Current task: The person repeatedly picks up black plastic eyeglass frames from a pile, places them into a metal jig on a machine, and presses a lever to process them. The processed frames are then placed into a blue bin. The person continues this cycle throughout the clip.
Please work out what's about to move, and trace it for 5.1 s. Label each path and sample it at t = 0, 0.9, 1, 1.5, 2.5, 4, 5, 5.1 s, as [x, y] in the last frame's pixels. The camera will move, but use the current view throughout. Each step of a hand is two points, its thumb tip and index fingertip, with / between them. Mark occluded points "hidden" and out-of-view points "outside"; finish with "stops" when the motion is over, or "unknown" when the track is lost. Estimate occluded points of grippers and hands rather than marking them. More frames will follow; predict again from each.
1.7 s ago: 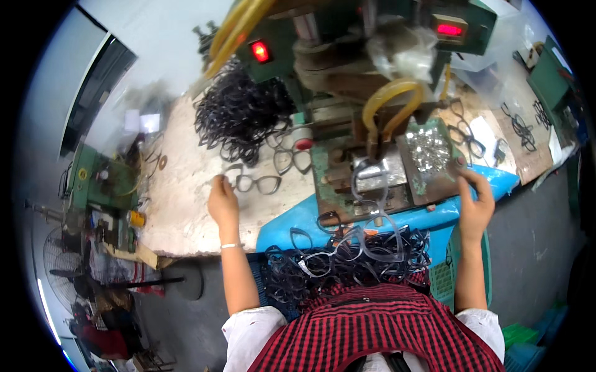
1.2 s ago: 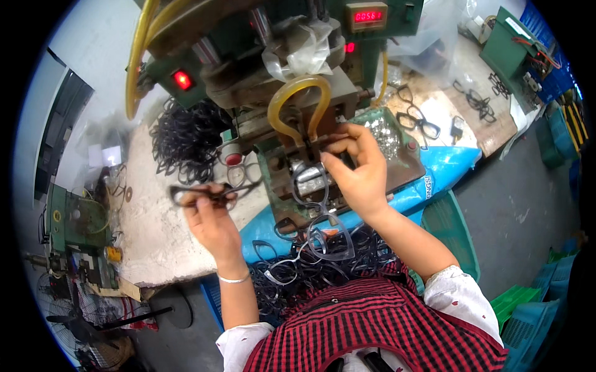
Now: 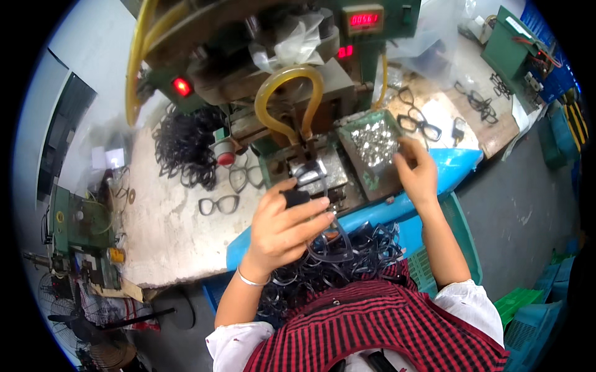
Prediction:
black plastic eyeglass frame: [219, 205] [219, 205] [219, 205] [219, 205] [219, 205] [211, 211] [322, 214] [321, 213]
black plastic eyeglass frame: hidden hidden hidden [204, 195] [321, 211] [321, 213] hidden hidden
left hand: [323, 225]/[329, 216] [218, 208]/[219, 197] [221, 206]/[220, 200] [215, 198]/[221, 200] [317, 195]/[327, 211] [211, 210]/[210, 219] [323, 223]/[327, 216] [322, 223]/[326, 214]
right hand: [395, 157]/[400, 142] [380, 143]/[379, 140] [386, 150]/[385, 145] [341, 154]/[340, 145] [389, 145]/[388, 136] [336, 156]/[339, 132] [394, 146]/[393, 130] [381, 151]/[381, 140]

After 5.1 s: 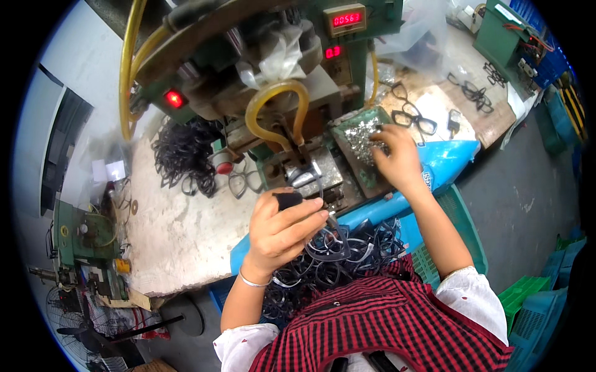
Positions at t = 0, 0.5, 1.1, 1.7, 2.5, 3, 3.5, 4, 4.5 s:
black plastic eyeglass frame: [246, 183] [246, 183] [251, 180] [203, 193] [319, 211] [312, 213] stops
black plastic eyeglass frame: hidden hidden hidden [234, 196] [234, 196] [234, 196] [234, 196] [222, 213] [198, 211]
left hand: [321, 222]/[324, 213] [300, 320]/[309, 303] [249, 168]/[241, 169] [197, 198]/[199, 192] [318, 225]/[327, 213] [305, 249]/[305, 236] [233, 196]/[232, 184] [231, 205]/[229, 200] [188, 214]/[202, 215]
right hand: [377, 148]/[376, 137] [381, 141]/[384, 141] [391, 151]/[389, 145] [319, 159]/[322, 143] [395, 139]/[396, 115] [378, 150]/[382, 146] [374, 146]/[374, 141] [356, 163]/[357, 149] [310, 166]/[320, 129]

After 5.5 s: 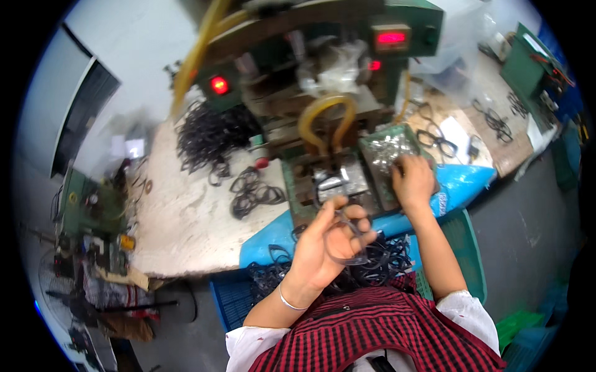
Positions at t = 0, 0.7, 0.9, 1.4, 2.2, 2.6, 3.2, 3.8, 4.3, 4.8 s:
black plastic eyeglass frame: hidden [239, 191] [240, 191] [229, 187] [340, 217] [340, 218] [340, 218] [340, 218] hidden hidden
black plastic eyeglass frame: hidden hidden hidden hidden hidden hidden [248, 186] [240, 185] [330, 222] [346, 217]
left hand: [326, 208]/[345, 208] [237, 194]/[241, 178] [236, 197]/[243, 182] [219, 188]/[227, 177] [336, 230]/[347, 222] [339, 254]/[319, 223] [247, 194]/[249, 188] [234, 189]/[238, 183] [327, 224]/[335, 213] [338, 235]/[342, 216]
right hand: [397, 169]/[401, 165] [418, 179]/[420, 174] [418, 189]/[417, 182] [345, 169]/[353, 140] [405, 181]/[411, 163] [400, 158]/[402, 156] [410, 171]/[410, 164] [349, 168]/[358, 140] [362, 171]/[365, 137] [399, 171]/[405, 163]

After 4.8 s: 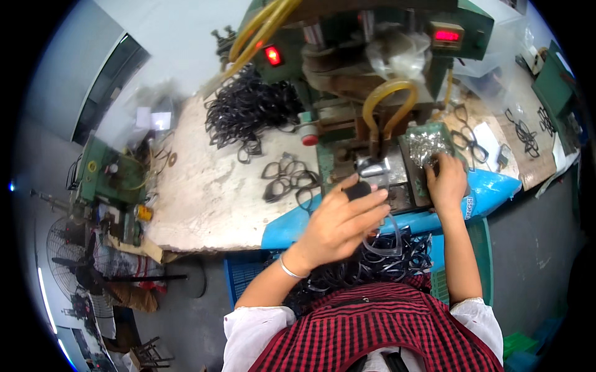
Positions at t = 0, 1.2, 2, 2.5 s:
black plastic eyeglass frame: hidden [262, 152] [275, 175] [278, 135]
left hand: [369, 226]/[377, 206] [265, 156]/[265, 159] [272, 183]/[277, 166] [283, 152]/[291, 136]
right hand: [429, 168]/[436, 161] [409, 165]/[418, 144] [386, 156]/[391, 133] [393, 157]/[391, 147]

